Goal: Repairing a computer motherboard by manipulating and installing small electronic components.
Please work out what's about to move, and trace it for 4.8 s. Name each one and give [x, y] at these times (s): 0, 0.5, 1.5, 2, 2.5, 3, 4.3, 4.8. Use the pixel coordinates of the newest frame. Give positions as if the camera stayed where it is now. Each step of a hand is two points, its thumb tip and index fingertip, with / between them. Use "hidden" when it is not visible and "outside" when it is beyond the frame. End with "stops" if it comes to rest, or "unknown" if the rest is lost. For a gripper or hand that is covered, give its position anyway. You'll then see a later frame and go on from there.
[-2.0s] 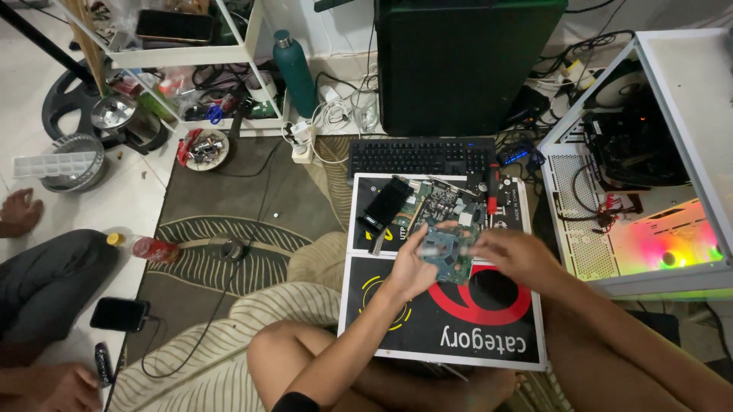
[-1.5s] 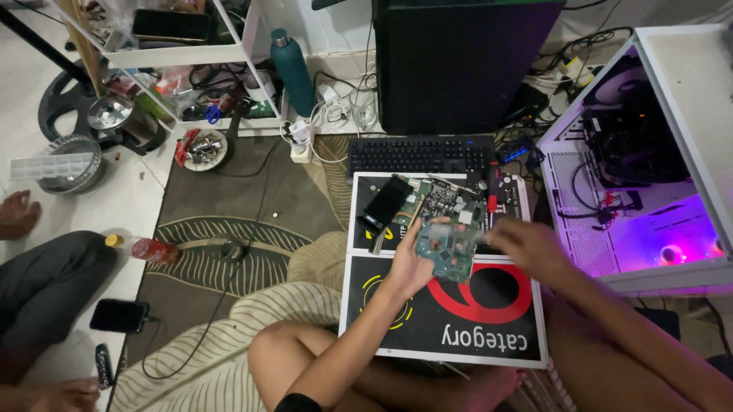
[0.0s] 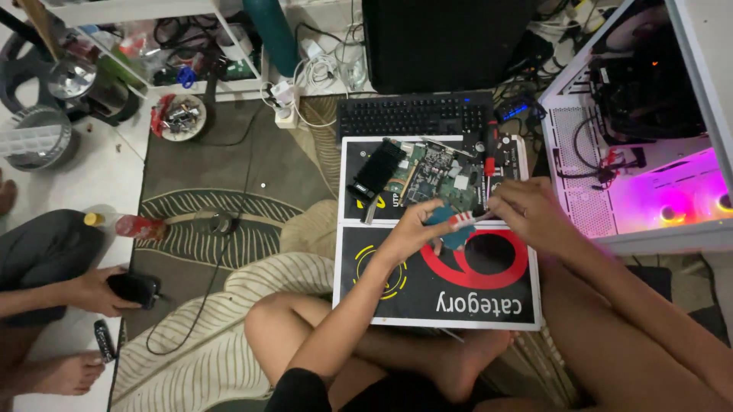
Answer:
toothbrush with red and white bristles: [482, 216] [486, 200] [483, 209] [487, 216] [493, 221] [490, 213] [485, 222] [484, 221]
right hand: [488, 200]/[497, 217] [501, 197]/[502, 204] [494, 201]/[486, 208] [486, 213]/[498, 223] [490, 216]/[505, 223] [494, 207]/[507, 213] [488, 218]/[497, 221] [484, 214]/[497, 213]

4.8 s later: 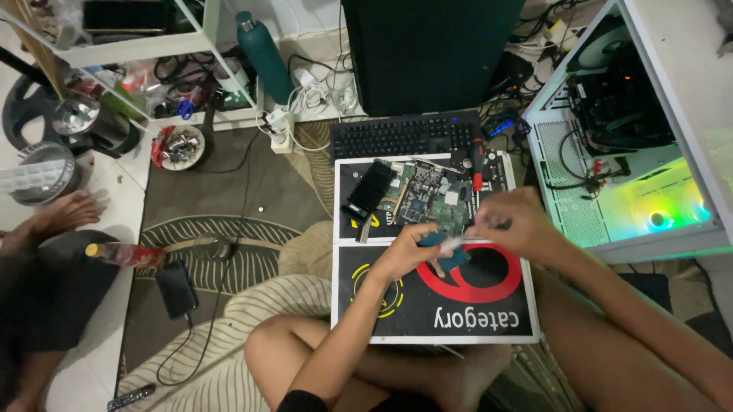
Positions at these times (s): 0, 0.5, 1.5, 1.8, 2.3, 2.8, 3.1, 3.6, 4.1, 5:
small teal circuit board: [446, 248] [446, 250] [445, 249] [446, 249] [447, 251] [442, 247] [440, 236] [424, 227] [424, 228] [430, 228]
toothbrush with red and white bristles: [471, 238] [467, 233] [472, 233] [480, 211] [479, 214] [475, 221] [483, 206] [469, 220] [463, 223] [459, 212]
left hand: [452, 246]/[444, 243] [449, 251]/[444, 245] [451, 248]/[447, 244] [452, 252]/[444, 248] [451, 252]/[443, 248] [451, 246]/[444, 242] [448, 233]/[447, 226] [401, 201]/[437, 196] [397, 199]/[434, 190] [404, 199]/[438, 189]
right hand: [469, 232]/[482, 230] [465, 232]/[478, 226] [475, 231]/[484, 230] [483, 209]/[497, 211] [482, 215]/[494, 216] [481, 221]/[492, 219] [494, 206]/[504, 206] [495, 229]/[482, 223] [484, 231]/[477, 232] [479, 220]/[474, 229]

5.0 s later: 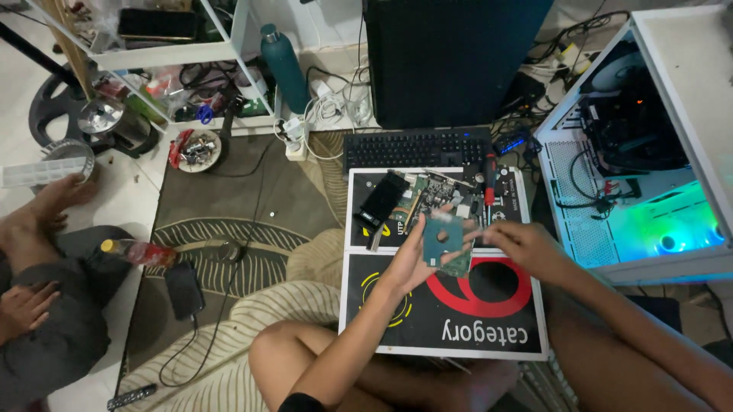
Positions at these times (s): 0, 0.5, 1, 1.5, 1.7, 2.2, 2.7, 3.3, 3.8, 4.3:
small teal circuit board: [443, 240] [443, 240] [441, 242] [435, 236] [434, 235] [432, 236] [437, 242] [434, 239] [427, 262] [431, 268]
toothbrush with red and white bristles: [472, 227] [468, 228] [465, 234] [468, 238] [472, 230] [473, 229] [458, 253] [460, 237] [461, 230] [440, 242]
left hand: [419, 210]/[452, 202] [422, 211]/[453, 203] [420, 211]/[450, 203] [411, 209]/[438, 199] [408, 208]/[436, 197] [406, 206]/[435, 195] [416, 211]/[452, 208] [379, 209]/[443, 200] [385, 212]/[442, 197] [389, 215]/[448, 201]
right hand: [492, 235]/[486, 244] [486, 235]/[480, 242] [485, 245]/[478, 247] [492, 251]/[484, 246] [494, 240]/[486, 245] [493, 239]/[485, 252] [476, 260]/[470, 260] [480, 244]/[473, 249] [477, 239]/[479, 242] [451, 270]/[455, 252]

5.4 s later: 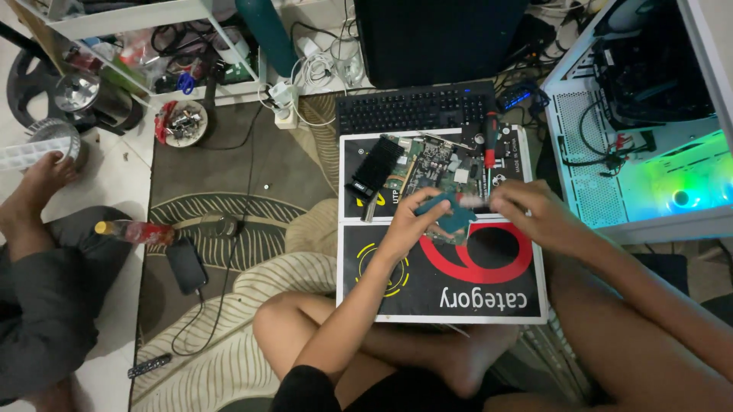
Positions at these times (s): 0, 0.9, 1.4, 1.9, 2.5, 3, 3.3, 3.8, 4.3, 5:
small teal circuit board: [448, 213] [441, 219] [450, 224] [450, 221] [447, 223] [445, 222] [447, 221] [452, 227] stops
toothbrush with red and white bristles: [488, 203] [480, 221] [485, 208] [488, 198] [480, 221] [483, 224] [488, 213] [485, 211] [484, 208] [479, 219]
left hand: [445, 203]/[447, 200] [446, 213]/[444, 212] [450, 217]/[445, 214] [447, 216]/[443, 215] [448, 216]/[445, 216] [447, 215]/[443, 215] [447, 214]/[443, 214] [449, 217]/[445, 216] [453, 218]/[450, 215] [452, 220]/[450, 220]
right hand: [496, 199]/[487, 209] [476, 220]/[489, 227] [483, 204]/[489, 214] [490, 195]/[495, 206] [476, 220]/[490, 227] [479, 222]/[492, 226] [491, 203]/[494, 216] [489, 204]/[490, 219] [487, 208]/[491, 214] [477, 217]/[491, 225]

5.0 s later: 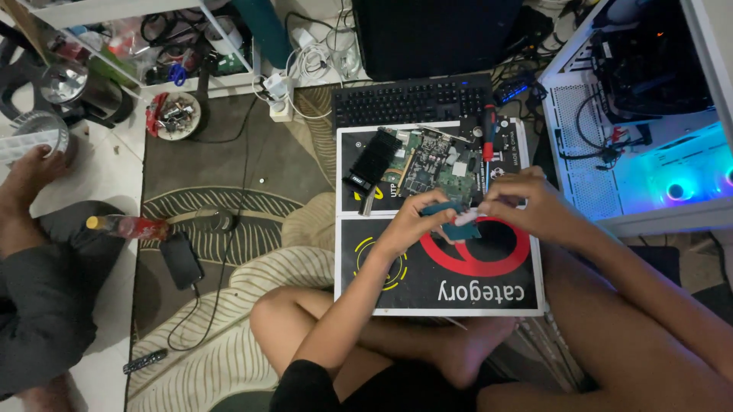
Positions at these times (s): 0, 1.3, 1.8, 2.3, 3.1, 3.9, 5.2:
small teal circuit board: [454, 222] [447, 197] [452, 194] [452, 211] [440, 200] [433, 195] [442, 206]
toothbrush with red and white bristles: [482, 211] [523, 157] [493, 177] [482, 189] [476, 194] [467, 217] [457, 215]
left hand: [454, 211]/[451, 211] [429, 177]/[437, 184] [436, 190]/[443, 186] [460, 213]/[451, 169] [408, 166]/[447, 153] [406, 165]/[441, 163] [418, 170]/[455, 164]
right hand: [480, 208]/[493, 217] [513, 168]/[502, 172] [499, 186]/[483, 198] [477, 203]/[475, 196] [495, 204]/[484, 196] [484, 222]/[473, 222] [474, 220]/[469, 228]

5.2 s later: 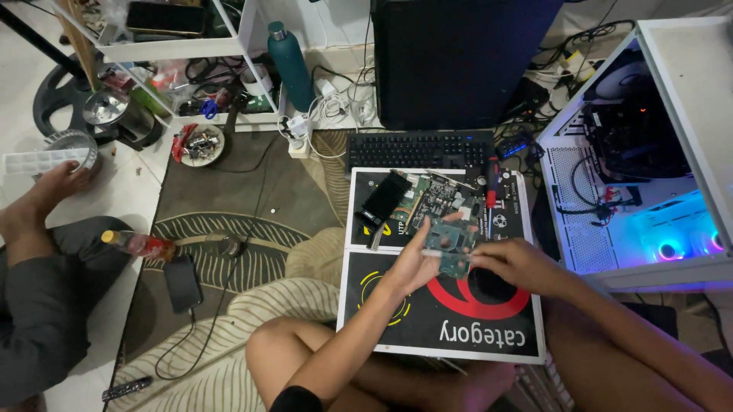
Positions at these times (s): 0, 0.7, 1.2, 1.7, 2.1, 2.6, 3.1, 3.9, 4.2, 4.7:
small teal circuit board: [448, 246] [447, 242] [442, 239] [434, 237] [429, 234] [436, 236] [437, 239] [439, 239] [442, 239] [449, 246]
toothbrush with red and white bristles: [460, 256] [462, 251] [473, 233] [479, 230] [475, 264] [480, 249] [479, 243] [475, 241] [468, 260] [473, 252]
left hand: [427, 212]/[461, 208] [420, 207]/[462, 203] [410, 209]/[455, 209] [409, 206]/[445, 209] [403, 203]/[436, 205] [410, 206]/[445, 209] [412, 206]/[448, 212] [415, 206]/[447, 212] [418, 208]/[452, 212] [428, 211]/[464, 209]
right hand: [477, 262]/[472, 270] [480, 256]/[472, 257] [489, 248]/[484, 239] [497, 243]/[492, 238] [493, 266]/[489, 272] [499, 251]/[491, 253] [500, 252]/[494, 250] [500, 247]/[492, 251] [485, 261]/[483, 264] [484, 256]/[493, 261]

